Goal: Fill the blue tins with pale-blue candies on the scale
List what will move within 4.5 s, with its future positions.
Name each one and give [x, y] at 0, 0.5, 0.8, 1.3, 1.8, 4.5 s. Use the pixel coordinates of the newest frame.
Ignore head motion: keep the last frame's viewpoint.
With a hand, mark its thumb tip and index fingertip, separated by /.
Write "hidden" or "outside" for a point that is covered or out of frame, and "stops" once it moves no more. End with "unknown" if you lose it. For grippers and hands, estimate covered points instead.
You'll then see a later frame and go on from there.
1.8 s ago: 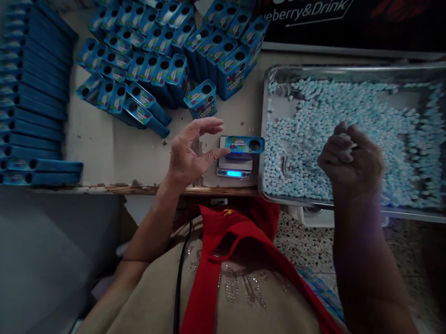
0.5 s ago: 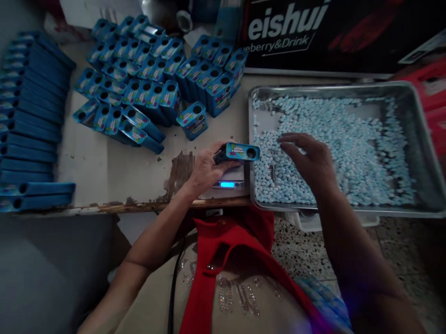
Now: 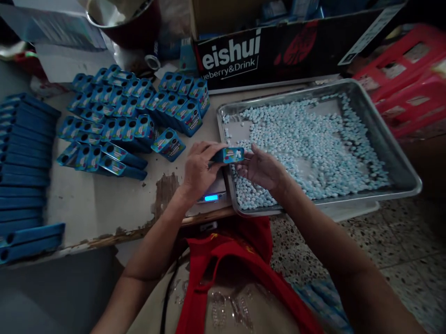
blue candy tin: [229, 155] [236, 150] [198, 160] [45, 222] stops
left hand: [219, 158]/[228, 146] [229, 153]/[232, 141] [203, 168]/[189, 153] [193, 189]/[179, 165] [164, 192]/[155, 177] [116, 195]/[111, 184]
right hand: [249, 143]/[242, 153] [251, 141]/[250, 150] [246, 160]/[246, 146] [236, 160]/[243, 159] [239, 162]/[238, 161] [257, 197]/[248, 168]

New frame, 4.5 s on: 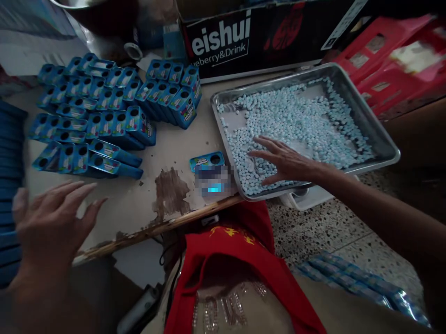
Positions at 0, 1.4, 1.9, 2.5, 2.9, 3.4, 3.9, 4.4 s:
blue candy tin: [208, 165] [241, 134] [254, 137] [204, 162] [206, 166] [206, 166] [206, 166] [207, 162]
left hand: [109, 197]/[101, 186] [248, 142]/[243, 124] [260, 145]/[256, 128] [211, 167]/[198, 155] [186, 180]/[168, 160] [190, 185]/[173, 160] [199, 184]/[181, 158] [215, 169]/[204, 154]
right hand: [257, 183]/[246, 155] [294, 79]/[265, 94] [322, 75]/[275, 101] [263, 164]/[265, 147] [261, 158]/[266, 157] [263, 130]/[269, 137] [255, 133]/[259, 140] [253, 130]/[257, 139]

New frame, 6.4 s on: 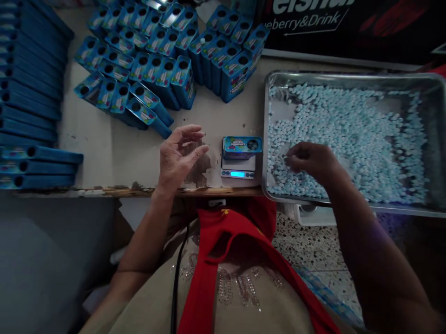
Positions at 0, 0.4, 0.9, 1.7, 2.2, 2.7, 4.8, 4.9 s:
blue candy tin: [242, 148] [242, 148] [242, 148] [243, 147] [242, 142] [37, 133] [36, 144] [36, 144]
left hand: [210, 148]/[199, 130] [227, 153]/[218, 135] [236, 160]/[225, 129] [238, 156]/[247, 132] [237, 150]/[246, 134] [57, 136]/[44, 120] unknown
right hand: [281, 161]/[288, 157] [292, 164]/[292, 162] [289, 163]/[289, 161] [266, 144]/[260, 145] [270, 156]/[265, 156] [239, 145]/[237, 149] [272, 138]/[274, 121] [274, 137]/[274, 131]

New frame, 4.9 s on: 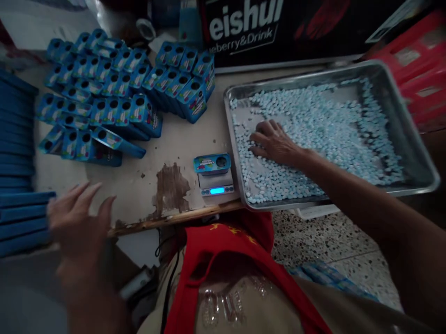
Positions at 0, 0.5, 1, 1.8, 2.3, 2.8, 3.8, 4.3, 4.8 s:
blue candy tin: [213, 165] [213, 165] [214, 165] [215, 147] [57, 184] outside [2, 201] hidden hidden
blue candy tin: [117, 143] [117, 143] [117, 143] [117, 143] [117, 143] [117, 143] [175, 157] [215, 165] [215, 165]
left hand: [115, 200]/[106, 181] [199, 184]/[180, 153] [219, 175]/[208, 153] [220, 155]/[210, 140] [69, 188]/[46, 172] [9, 179]/outside [12, 199]/[20, 188] unknown
right hand: [249, 148]/[248, 141] [282, 128]/[284, 133] [258, 152]/[256, 152] [253, 152]/[247, 145] unknown

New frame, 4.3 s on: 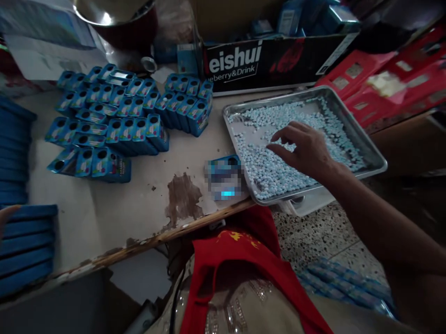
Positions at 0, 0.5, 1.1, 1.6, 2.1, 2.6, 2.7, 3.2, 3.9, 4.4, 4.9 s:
blue candy tin: [224, 168] [224, 168] [224, 168] [252, 145] [260, 144] [220, 164] [221, 168] [226, 167] [232, 164] [229, 166] [225, 169]
right hand: [265, 150]/[265, 147] [255, 173]/[252, 168] [285, 134]/[284, 144] [269, 93]/[258, 108] [316, 88]/[282, 105] [275, 152]/[273, 148] [271, 153]/[272, 153] [270, 149]/[269, 148] [260, 159]/[257, 158] [247, 159]/[242, 160] unknown

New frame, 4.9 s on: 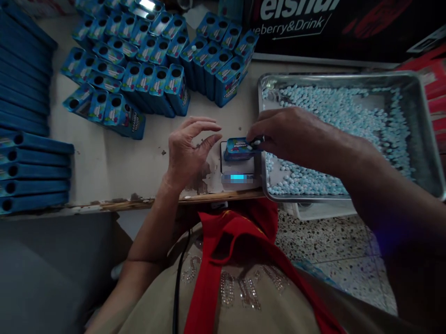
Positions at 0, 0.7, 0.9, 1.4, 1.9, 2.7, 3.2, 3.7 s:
blue candy tin: [242, 148] [245, 147] [245, 146] [245, 146] [244, 147] [244, 147] [244, 147] [213, 141]
left hand: [222, 133]/[221, 131] [242, 144]/[242, 140] [241, 146]/[244, 145] [248, 142]/[252, 137] [227, 141]/[223, 136] [214, 139]/[212, 135] [228, 156]/[229, 135] [214, 149]/[214, 133]

